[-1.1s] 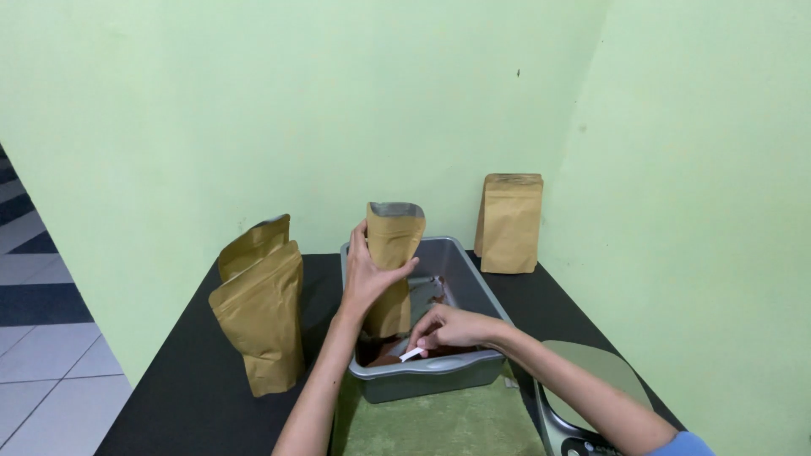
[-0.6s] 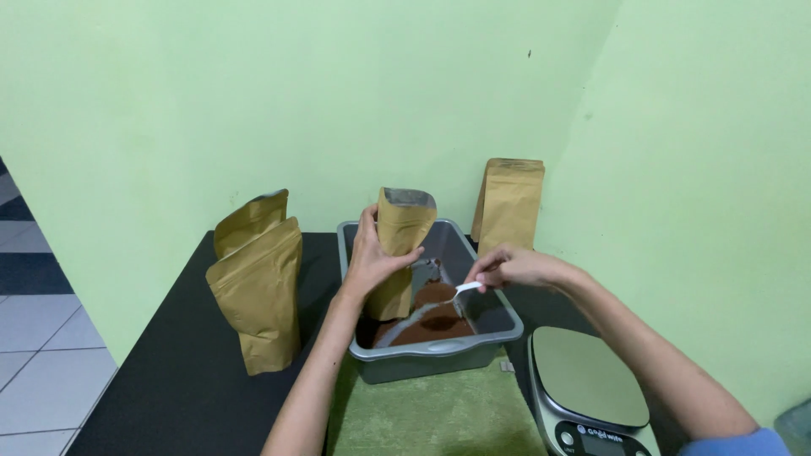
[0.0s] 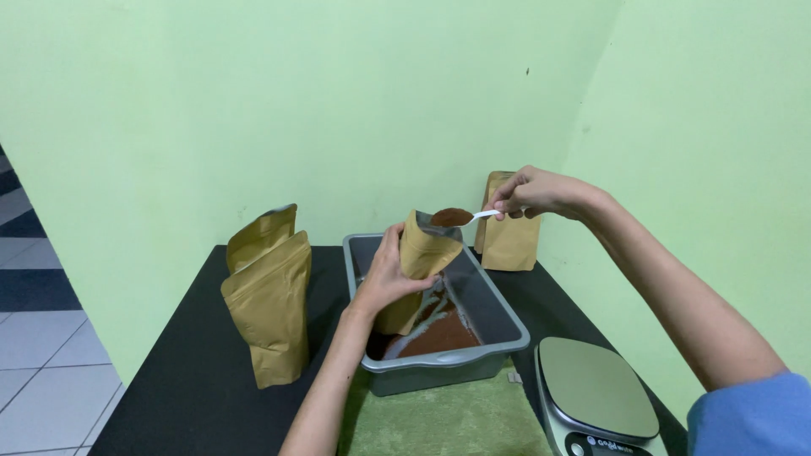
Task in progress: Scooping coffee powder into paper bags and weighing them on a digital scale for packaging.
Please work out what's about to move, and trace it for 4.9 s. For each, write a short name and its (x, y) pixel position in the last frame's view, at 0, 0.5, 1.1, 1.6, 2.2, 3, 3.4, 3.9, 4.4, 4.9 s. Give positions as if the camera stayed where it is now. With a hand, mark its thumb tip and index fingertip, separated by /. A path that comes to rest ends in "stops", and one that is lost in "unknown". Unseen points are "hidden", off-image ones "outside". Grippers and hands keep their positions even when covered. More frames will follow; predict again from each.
open brown paper pouch: (417, 267) (417, 267) (408, 259) (409, 258) (410, 259) (412, 263) (413, 265) (406, 258) (396, 243) (404, 253)
white plastic spoon: (470, 217) (443, 218) (449, 294) (454, 349) (406, 354) (485, 231) (433, 225) (465, 317) (402, 347) (431, 353)
left hand: (438, 281)/(414, 226) (438, 281)/(411, 226) (431, 267)/(392, 216) (432, 268)/(394, 217) (433, 270)/(396, 218) (434, 274)/(403, 223) (435, 276)/(405, 222) (429, 265)/(389, 218) (418, 248)/(369, 208) (426, 260)/(381, 213)
right hand: (495, 211)/(494, 223) (486, 212)/(473, 212) (486, 303)/(479, 302) (449, 339)/(451, 344) (422, 341)/(414, 345) (518, 225)/(511, 232) (457, 214)/(454, 220) (485, 328)/(485, 328) (422, 349)/(423, 348) (424, 356)/(422, 360)

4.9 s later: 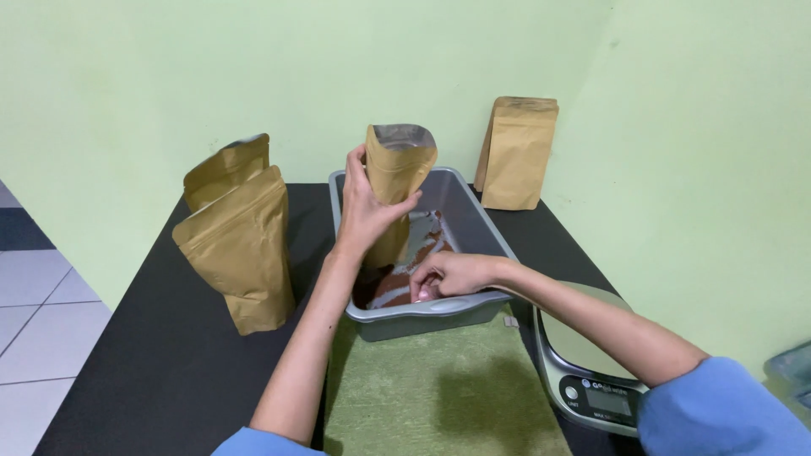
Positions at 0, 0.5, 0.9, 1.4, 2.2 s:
open brown paper pouch: (395, 191) (398, 201) (403, 204) (405, 206) (393, 188)
white plastic spoon: (424, 298) (441, 258) (493, 161) (444, 158) (431, 276)
left hand: (419, 199)/(368, 144) (424, 209)/(381, 153) (426, 217)/(395, 160) (428, 218)/(399, 163) (418, 189)/(371, 143)
right hand: (416, 300)/(414, 304) (469, 252)/(468, 261) (525, 158)/(525, 174) (480, 151)/(480, 156) (454, 271)/(456, 277)

